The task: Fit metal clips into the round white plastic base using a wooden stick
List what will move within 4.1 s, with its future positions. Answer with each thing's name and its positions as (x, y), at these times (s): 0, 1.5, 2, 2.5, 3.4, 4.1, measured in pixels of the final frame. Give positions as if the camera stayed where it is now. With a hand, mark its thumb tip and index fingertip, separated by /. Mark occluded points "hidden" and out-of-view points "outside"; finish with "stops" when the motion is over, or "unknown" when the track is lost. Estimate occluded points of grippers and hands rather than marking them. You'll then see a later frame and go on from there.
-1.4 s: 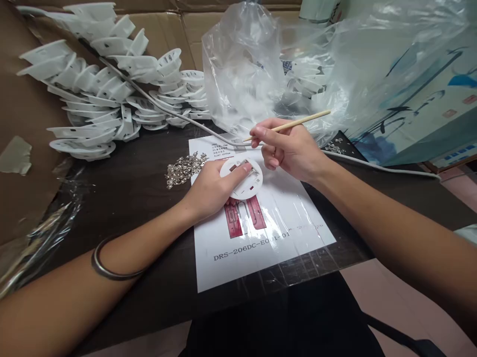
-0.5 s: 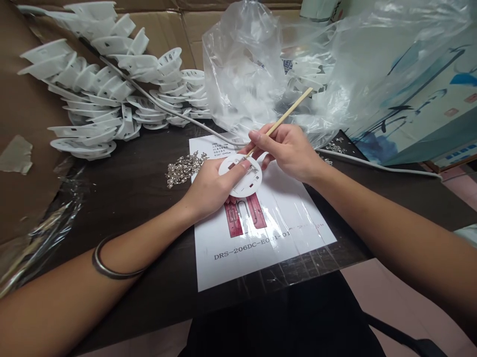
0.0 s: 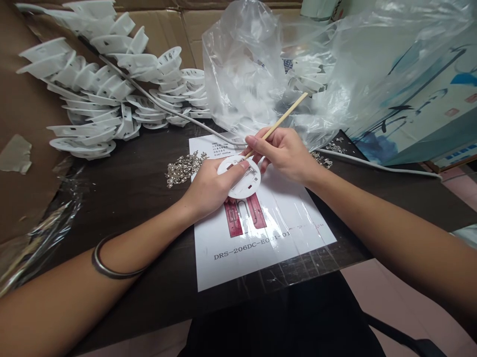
round white plastic base: (238, 178) (240, 175) (240, 177) (246, 186) (252, 190) (250, 188)
thin wooden stick: (276, 126) (282, 121) (277, 125) (266, 138) (259, 139) (258, 139)
left hand: (253, 162)/(254, 174) (253, 163)/(243, 180) (255, 163)/(246, 180) (259, 175)/(243, 193) (259, 183)/(251, 200) (260, 182)/(252, 196)
right hand: (245, 137)/(245, 155) (255, 116)/(253, 143) (252, 120)/(255, 144) (252, 123)/(256, 146) (247, 130)/(253, 159) (245, 134)/(253, 159)

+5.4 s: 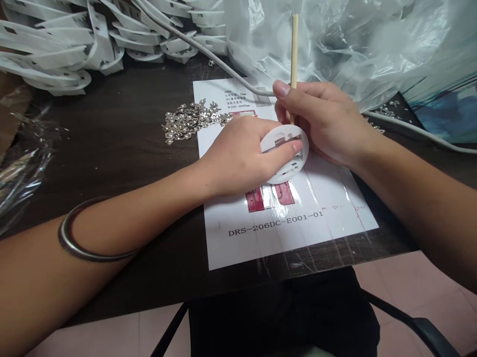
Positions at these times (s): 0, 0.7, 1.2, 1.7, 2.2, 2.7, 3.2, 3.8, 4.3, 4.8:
round white plastic base: (284, 154) (283, 158) (283, 158) (283, 157) (284, 158) (283, 157) (280, 149) (278, 142) stops
thin wooden stick: (294, 77) (255, 85) (255, 84) (253, 96) (244, 119) (243, 116) (252, 95) outside (302, 43) (293, 49)
left hand: (298, 145)/(272, 163) (295, 150)/(268, 170) (296, 150)/(270, 170) (293, 151)/(272, 169) (295, 152)/(268, 170) (294, 150)/(271, 167) (295, 138)/(268, 160) (299, 127)/(269, 150) (301, 125)/(275, 152) (299, 125)/(269, 151)
right hand: (273, 78)/(286, 123) (267, 96)/(294, 134) (267, 97)/(297, 133) (263, 100)/(293, 135) (269, 105)/(295, 143) (266, 101)/(293, 135) (272, 78)/(300, 119) outside/(328, 49) (303, 58)/(289, 66) (296, 65)/(296, 80)

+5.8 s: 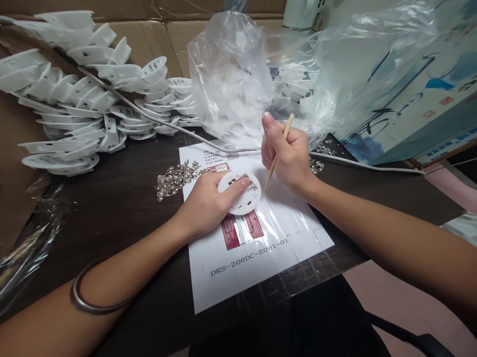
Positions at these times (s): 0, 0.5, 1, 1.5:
thin wooden stick: (278, 155) (290, 155) (285, 167) (283, 172)
right hand: (264, 112)/(276, 157) (326, 74)/(303, 139) (317, 116)/(285, 171) (301, 119)/(285, 172)

